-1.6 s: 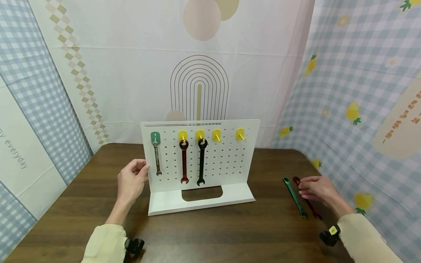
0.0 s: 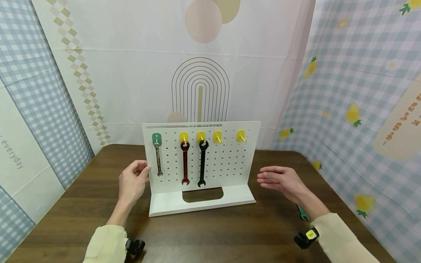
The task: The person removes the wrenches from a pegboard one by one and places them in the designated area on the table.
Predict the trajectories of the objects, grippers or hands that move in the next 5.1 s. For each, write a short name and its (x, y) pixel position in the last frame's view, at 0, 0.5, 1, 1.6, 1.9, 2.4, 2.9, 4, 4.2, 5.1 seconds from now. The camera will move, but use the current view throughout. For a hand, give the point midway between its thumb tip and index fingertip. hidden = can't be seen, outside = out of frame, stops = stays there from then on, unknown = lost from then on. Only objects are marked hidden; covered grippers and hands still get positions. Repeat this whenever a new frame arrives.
right hand: (263, 172) (251, 171) (243, 168) (231, 164) (226, 163) (220, 161) (216, 159) (209, 160) (208, 161) (205, 165)

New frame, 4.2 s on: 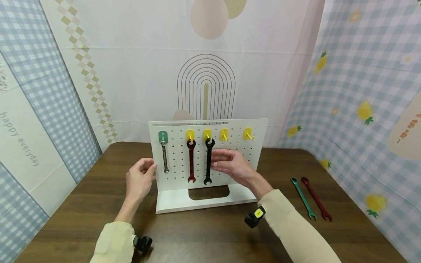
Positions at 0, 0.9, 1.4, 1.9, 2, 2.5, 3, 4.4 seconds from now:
black wrench: (209, 162) (208, 167) (208, 170) (209, 172) (209, 172) (208, 171) (212, 173) (231, 185)
right hand: (214, 159) (211, 163) (210, 165) (209, 165) (210, 165) (209, 164) (213, 167) (231, 176)

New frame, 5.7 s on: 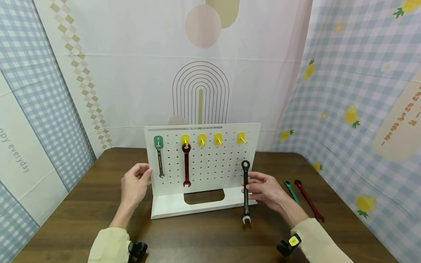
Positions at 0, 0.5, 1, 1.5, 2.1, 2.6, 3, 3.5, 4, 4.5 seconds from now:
black wrench: (246, 193) (251, 193) (253, 194) (257, 194) (266, 196) (271, 196) (273, 197) (278, 198) (282, 199) (284, 200)
right hand: (247, 179) (251, 180) (254, 180) (256, 181) (264, 183) (268, 184) (270, 184) (274, 185) (278, 186) (281, 188)

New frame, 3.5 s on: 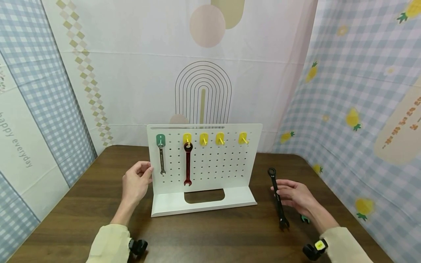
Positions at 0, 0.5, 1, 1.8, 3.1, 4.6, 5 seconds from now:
black wrench: (278, 199) (282, 199) (284, 201) (287, 204) (287, 204) (283, 205) (283, 205)
right hand: (274, 186) (278, 187) (281, 189) (285, 192) (286, 192) (284, 181) (271, 176)

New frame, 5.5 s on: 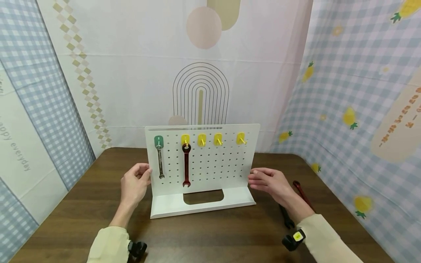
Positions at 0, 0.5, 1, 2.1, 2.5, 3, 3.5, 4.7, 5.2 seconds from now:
right hand: (254, 171) (244, 166) (237, 164) (223, 163) (216, 164) (210, 165) (203, 165) (191, 164) (189, 165)

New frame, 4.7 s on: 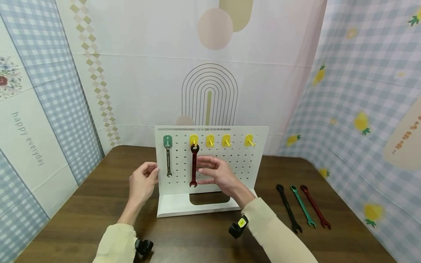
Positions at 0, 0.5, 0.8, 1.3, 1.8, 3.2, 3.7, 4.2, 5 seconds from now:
red wrench: (194, 166) (194, 166) (194, 166) (193, 168) (193, 171) (194, 172) (199, 174) (209, 181) (222, 186)
right hand: (199, 165) (197, 165) (194, 165) (191, 166) (192, 166) (192, 165) (199, 168) (208, 174) (220, 178)

